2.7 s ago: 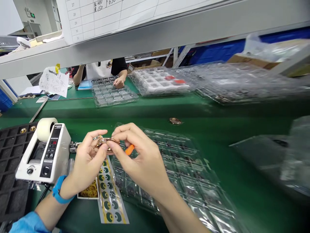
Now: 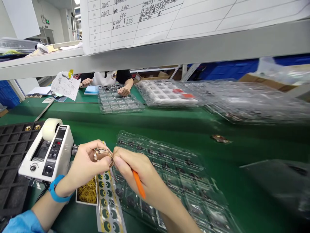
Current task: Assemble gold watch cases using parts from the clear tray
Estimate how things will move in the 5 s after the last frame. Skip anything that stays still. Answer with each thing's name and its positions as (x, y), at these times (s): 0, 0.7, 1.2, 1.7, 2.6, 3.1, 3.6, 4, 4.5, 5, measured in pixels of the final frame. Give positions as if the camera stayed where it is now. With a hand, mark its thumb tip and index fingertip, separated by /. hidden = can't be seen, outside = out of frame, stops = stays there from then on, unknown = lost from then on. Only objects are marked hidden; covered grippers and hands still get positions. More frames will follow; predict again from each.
orange plastic stick: (137, 181) (137, 160) hidden hidden (135, 152) (131, 151) (137, 149) (124, 152) (134, 155) (102, 121)
gold watch case: (103, 156) (81, 172) hidden hidden (111, 160) (108, 157) (110, 158) (76, 179) hidden (79, 133)
left hand: (115, 159)/(108, 158) (107, 152)/(118, 147) (27, 195)/(41, 195) (44, 190)/(45, 199) (107, 157)/(102, 171) (105, 154)/(100, 167) (96, 148)/(100, 153) (117, 168)/(120, 155) (111, 189)/(109, 145) (27, 155)/(24, 146)
right hand: (116, 155)/(123, 172) (110, 151)/(113, 167) unknown

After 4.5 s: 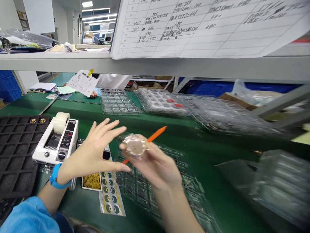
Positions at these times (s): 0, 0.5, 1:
orange plastic stick: (147, 142) (107, 119) (149, 188)
empty clear plastic tray: (160, 184) (160, 184) (146, 169)
left hand: (129, 168)/(128, 133) (65, 132)/(69, 123) (85, 135)/(92, 132)
right hand: (139, 139)/(128, 140) (103, 121)/(105, 120) (143, 193)/(142, 185)

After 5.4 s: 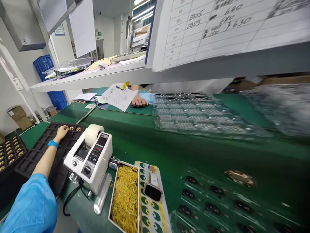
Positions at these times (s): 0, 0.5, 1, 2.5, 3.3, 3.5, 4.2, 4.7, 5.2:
orange plastic stick: hidden hidden hidden outside outside hidden outside (230, 228) outside
gold watch case: (71, 128) (71, 127) (80, 144) (168, 160) (175, 167) (172, 169) (171, 174) (179, 181) (188, 187)
yellow adhesive backing ring: hidden hidden hidden (168, 160) (175, 167) (172, 168) (167, 172) (181, 182) (178, 182)
left hand: (71, 128)/(69, 126) (73, 123)/(72, 122) (81, 140)/(79, 135) (166, 156)/(174, 147) (176, 169)/(184, 156) (183, 171)/(183, 160) (182, 178)/(188, 175) (190, 197)/(205, 176) (190, 198)/(210, 179)

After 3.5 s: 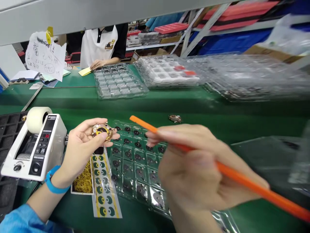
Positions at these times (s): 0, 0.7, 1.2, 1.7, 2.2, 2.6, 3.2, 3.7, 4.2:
orange plastic stick: (218, 167) (156, 172) (135, 162) (142, 160) (140, 143) (143, 150) (130, 188) (127, 185) (120, 177)
gold watch case: (102, 132) (102, 138) (108, 141) (113, 142) (82, 127) (51, 133) (89, 132) (97, 132) (100, 133)
yellow adhesive backing ring: (102, 132) (99, 138) (109, 141) (107, 142) (106, 142) hidden hidden hidden hidden
left hand: (109, 131)/(108, 122) (109, 137)/(111, 134) (114, 150)/(120, 129) (115, 150)/(123, 130) (89, 141)/(89, 118) (64, 150)/(58, 113) (92, 147)/(97, 122) (99, 142)/(106, 122) (105, 141)/(111, 127)
right hand: (178, 146)/(146, 136) (121, 141)/(116, 145) (119, 138)/(117, 141) (122, 141)/(121, 149) (109, 147)/(114, 153) (118, 151)/(115, 152) (121, 183)/(121, 185) (120, 182)/(118, 183) (118, 181)/(118, 181)

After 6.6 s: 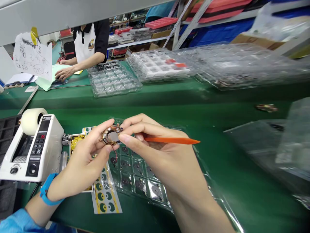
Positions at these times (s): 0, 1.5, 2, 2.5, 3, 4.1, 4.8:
orange plastic stick: (167, 140) (109, 152) (122, 160) (120, 170) (117, 181) outside (149, 218)
gold watch case: (112, 135) (92, 137) (93, 142) (94, 148) (95, 155) (105, 183) (102, 170)
left hand: (113, 146)/(117, 120) (94, 141)/(95, 135) unknown
right hand: (120, 134)/(121, 144) (103, 139)/(105, 141) (98, 150)/(95, 142) unknown

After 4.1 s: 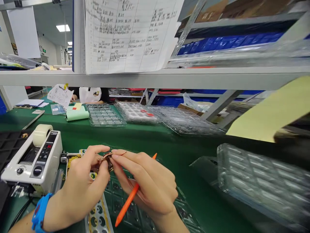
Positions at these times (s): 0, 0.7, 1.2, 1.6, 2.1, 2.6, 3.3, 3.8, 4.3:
orange plastic stick: (135, 191) (129, 180) (133, 186) (131, 183) (156, 181) (134, 173) (145, 176) hidden hidden
gold watch case: (105, 162) (103, 158) (106, 158) (106, 153) (97, 149) (100, 151) (116, 151) hidden hidden
left hand: (105, 161)/(111, 152) (104, 157)/(110, 152) (105, 160)/(114, 153) (108, 153)/(107, 155) (103, 148)/(100, 150) (107, 154)/(104, 153) (100, 173)/(109, 167) (21, 189)/(24, 205) (48, 172)/(45, 187)
right hand: (116, 159)/(110, 157) (111, 156)/(108, 156) (114, 154)/(112, 155) (111, 153)/(112, 158) (127, 149)/(122, 148) (111, 151)/(114, 164) (118, 161)/(111, 164) unknown

